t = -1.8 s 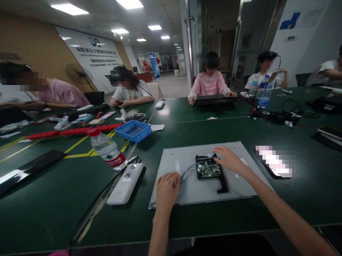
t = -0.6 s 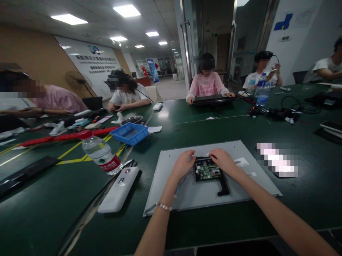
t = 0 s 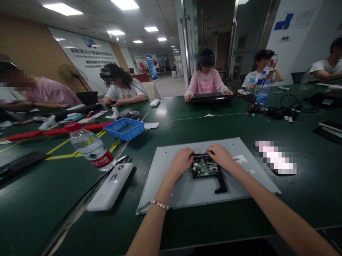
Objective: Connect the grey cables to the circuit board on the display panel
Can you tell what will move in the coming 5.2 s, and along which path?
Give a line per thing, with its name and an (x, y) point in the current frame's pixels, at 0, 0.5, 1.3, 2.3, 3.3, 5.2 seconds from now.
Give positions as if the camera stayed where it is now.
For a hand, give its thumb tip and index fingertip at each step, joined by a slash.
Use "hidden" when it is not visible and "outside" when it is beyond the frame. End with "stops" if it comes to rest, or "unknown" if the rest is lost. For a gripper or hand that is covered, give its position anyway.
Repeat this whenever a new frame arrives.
right hand: (208, 152)/(205, 153) (224, 145)/(221, 146) (223, 148)/(222, 149) (211, 151)/(207, 151) (210, 154)/(208, 156) (226, 151)/(222, 151)

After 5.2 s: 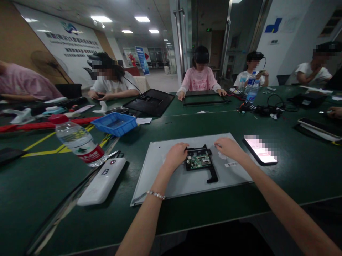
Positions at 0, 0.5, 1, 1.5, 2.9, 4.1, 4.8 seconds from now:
short white tape strip: hidden (223, 155) (222, 153) (223, 154) (224, 154) (213, 159) (214, 156)
left hand: (187, 150)/(190, 146) (194, 159)/(194, 142) (192, 172)/(196, 146) (192, 172)/(194, 145) (192, 173)/(191, 143) (209, 168)/(214, 156) (211, 167)/(213, 162)
right hand: (218, 146)/(214, 146) (223, 157)/(218, 152) (227, 152)/(225, 152) (218, 146)/(217, 147) (225, 149)/(221, 147) (215, 157)/(215, 156) (215, 161)/(211, 159)

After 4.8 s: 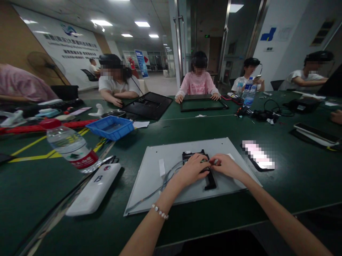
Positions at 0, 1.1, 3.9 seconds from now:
grey cable bundle: (169, 174) (169, 174) (180, 171)
long white tape strip: (162, 167) (164, 168) (174, 170)
short white tape strip: (212, 162) (212, 165) (225, 160)
left hand: (209, 173)/(212, 168) (161, 159)/(162, 159) (175, 167)/(178, 160)
right hand: (213, 167)/(210, 165) (215, 160)/(215, 165) (232, 192)/(224, 188)

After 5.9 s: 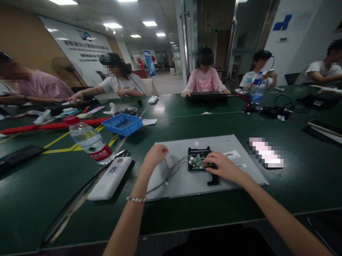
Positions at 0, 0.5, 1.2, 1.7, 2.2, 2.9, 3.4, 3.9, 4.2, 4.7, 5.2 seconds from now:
long white tape strip: (169, 161) (167, 154) (167, 154) (167, 154) (167, 154) (167, 154) (169, 155) (170, 157) (170, 156) (167, 154) (167, 154)
small white tape square: (197, 143) (197, 143) (197, 143) (197, 143) (197, 143) (215, 144) stops
left hand: (165, 153)/(169, 154) (193, 162)/(191, 143) (192, 173)/(191, 147) (193, 173)/(190, 147) (193, 174)/(190, 147) (192, 164)/(187, 140) (171, 151)/(174, 146) (167, 151)/(172, 150) (165, 152)/(171, 148) (194, 164)/(192, 144) (196, 173)/(194, 146)
right hand: (208, 170)/(203, 164) (212, 161)/(207, 157) (228, 158)/(225, 157) (217, 148)/(215, 145) (197, 143)/(199, 145) (217, 147)/(217, 144) (217, 146)/(215, 145) stops

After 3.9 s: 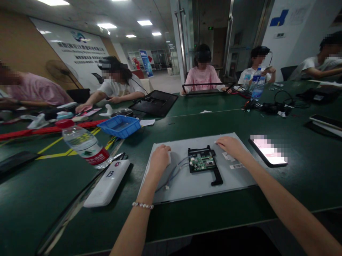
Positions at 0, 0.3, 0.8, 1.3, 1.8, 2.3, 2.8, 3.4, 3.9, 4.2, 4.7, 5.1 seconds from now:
left hand: (166, 152)/(171, 151) (165, 153)/(171, 149) (195, 165)/(192, 144) (197, 174)/(194, 146) (198, 174)/(194, 146) (198, 173)/(194, 146) (198, 173)/(194, 146) (198, 174)/(194, 146) (198, 173)/(193, 146) (198, 173)/(193, 145) (174, 153)/(171, 143) (171, 154)/(171, 148)
right hand: (219, 144)/(216, 144) (218, 145)/(215, 144) (217, 146)/(215, 145) (217, 144)/(215, 145) (206, 147)/(203, 148) (205, 149)/(202, 150) (206, 149)/(202, 149) (205, 148)/(202, 149) (205, 150)/(202, 150) (215, 143)/(211, 143) (223, 143)/(219, 141) (232, 155)/(226, 154)

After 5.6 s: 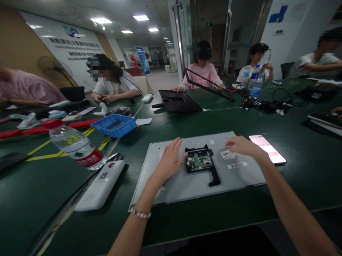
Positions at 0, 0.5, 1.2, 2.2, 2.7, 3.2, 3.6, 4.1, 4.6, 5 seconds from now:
short white tape strip: (225, 154) (225, 154) (225, 154) (225, 154) (225, 155) (220, 156) (216, 159) (217, 157) (217, 158) (214, 159)
left hand: (185, 155)/(183, 141) (196, 171)/(191, 144) (196, 173)/(191, 145) (196, 172)/(190, 145) (196, 172)/(190, 145) (196, 172)/(191, 145) (191, 150)/(193, 146) (190, 144)/(191, 146) (190, 148)/(191, 149) (196, 148)/(200, 146)
right hand: (230, 148)/(226, 147) (214, 144)/(213, 146) (193, 148)/(192, 149) (209, 146)/(206, 145) (232, 155)/(226, 152) (223, 154)/(222, 153) (219, 156)/(218, 155) (220, 155)/(219, 154) (220, 155)/(218, 154) (218, 159)/(216, 157)

